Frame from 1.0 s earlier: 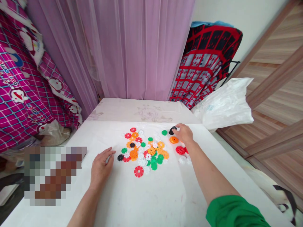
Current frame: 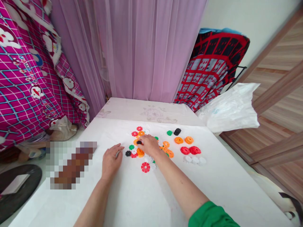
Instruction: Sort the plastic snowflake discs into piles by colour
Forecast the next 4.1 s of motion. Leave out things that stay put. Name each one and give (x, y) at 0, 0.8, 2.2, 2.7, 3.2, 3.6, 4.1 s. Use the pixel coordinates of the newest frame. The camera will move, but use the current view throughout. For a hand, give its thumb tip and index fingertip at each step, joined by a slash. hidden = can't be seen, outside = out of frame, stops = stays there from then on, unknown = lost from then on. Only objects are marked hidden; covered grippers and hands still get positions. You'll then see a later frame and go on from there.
black snowflake disc: (139, 143) (175, 131) (178, 130) (178, 130) hidden hidden hidden
black snowflake disc: (128, 153) (128, 153) (128, 153) (129, 153) (178, 129) stops
left hand: (121, 151)/(124, 148) (121, 151)/(124, 148) (118, 150)/(123, 147) (119, 150)/(123, 147) (120, 151)/(123, 148) (120, 151)/(122, 148) (128, 154)/(125, 143)
right hand: (140, 144)/(139, 142) (175, 133)/(175, 130) (139, 148)/(137, 148) (130, 155)/(128, 149) (178, 131)/(179, 126) (181, 130)/(181, 126) (178, 147)/(175, 146)

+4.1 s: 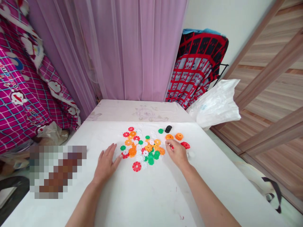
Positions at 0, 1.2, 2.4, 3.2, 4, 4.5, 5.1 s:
red snowflake disc: (137, 166) (137, 166) (137, 166) (140, 174) (178, 145) (184, 146) (184, 146)
red snowflake disc: (125, 155) (125, 155) (125, 155) (125, 155) (125, 155) (125, 155) (131, 155)
left hand: (119, 156)/(116, 145) (131, 165)/(134, 158) (136, 173)/(143, 165) (127, 168)/(133, 162) (132, 169)/(135, 163) (132, 170)/(136, 163) (122, 160)/(126, 152)
right hand: (168, 144)/(165, 144) (157, 163)/(151, 157) (150, 167)/(148, 164) (141, 174)/(142, 171) (176, 145)/(178, 141) (162, 157)/(159, 156) (134, 157)/(132, 156)

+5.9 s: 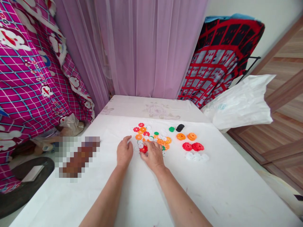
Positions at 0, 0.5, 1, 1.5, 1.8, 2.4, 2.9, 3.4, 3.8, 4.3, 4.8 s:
red snowflake disc: (143, 149) (144, 150) (158, 146) (194, 145) (192, 146) (198, 146) stops
right hand: (142, 151)/(143, 144) (142, 151)/(144, 144) (158, 147)/(161, 138) (190, 144)/(194, 136) (188, 145)/(191, 138) (164, 143)/(161, 144) (165, 154)/(160, 155) (149, 156)/(145, 152) (155, 147)/(152, 146) (153, 145)/(156, 144) (156, 143)/(154, 144)

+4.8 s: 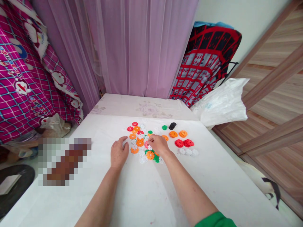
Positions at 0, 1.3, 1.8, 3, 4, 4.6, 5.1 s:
red snowflake disc: (147, 145) (181, 141) hidden hidden hidden hidden hidden
red snowflake disc: (140, 133) (140, 133) (140, 133) (182, 136) hidden hidden hidden
red snowflake disc: (135, 124) (135, 124) (135, 124) (135, 124) (135, 124) (134, 124) (176, 132)
left hand: (126, 143)/(127, 138) (126, 143)/(126, 137) (119, 141)/(121, 136) (122, 140)/(123, 136) (119, 141)/(120, 137) (121, 141)/(121, 137) (121, 139)/(122, 136)
right hand: (150, 142)/(148, 143) (181, 144)/(179, 140) (147, 134)/(145, 135) (184, 135)/(183, 135) (149, 128)/(145, 128) (136, 124)/(135, 123) (178, 132)/(178, 132)

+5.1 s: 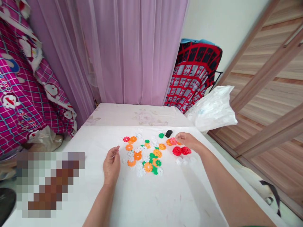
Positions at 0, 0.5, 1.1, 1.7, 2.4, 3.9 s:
red snowflake disc: (173, 141) (178, 149) hidden hidden hidden hidden
red snowflake disc: (126, 139) (126, 139) (126, 139) (126, 140) (180, 147) hidden
right hand: (175, 140)/(175, 140) (179, 147)/(181, 147) (158, 139)/(155, 141) (126, 142)/(126, 139) (180, 149)/(179, 141) (163, 171)/(162, 167)

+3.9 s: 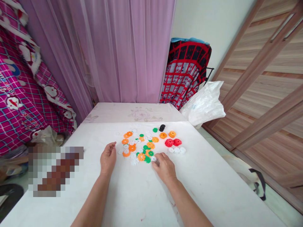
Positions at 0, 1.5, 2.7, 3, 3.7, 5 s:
white snowflake disc: (154, 159) (160, 157) (160, 157) (160, 157) (160, 157) hidden
green snowflake disc: (151, 153) (156, 132) (155, 129) (155, 129) hidden hidden
green snowflake disc: (148, 160) (148, 160) (148, 159) (148, 159) (156, 128) (155, 130)
left hand: (114, 147)/(115, 143) (119, 152)/(120, 147) stops
right hand: (155, 161)/(155, 157) (156, 135)/(157, 131) (151, 163)/(150, 160) (152, 162)/(150, 157) (156, 129)/(157, 129) (144, 147)/(144, 149)

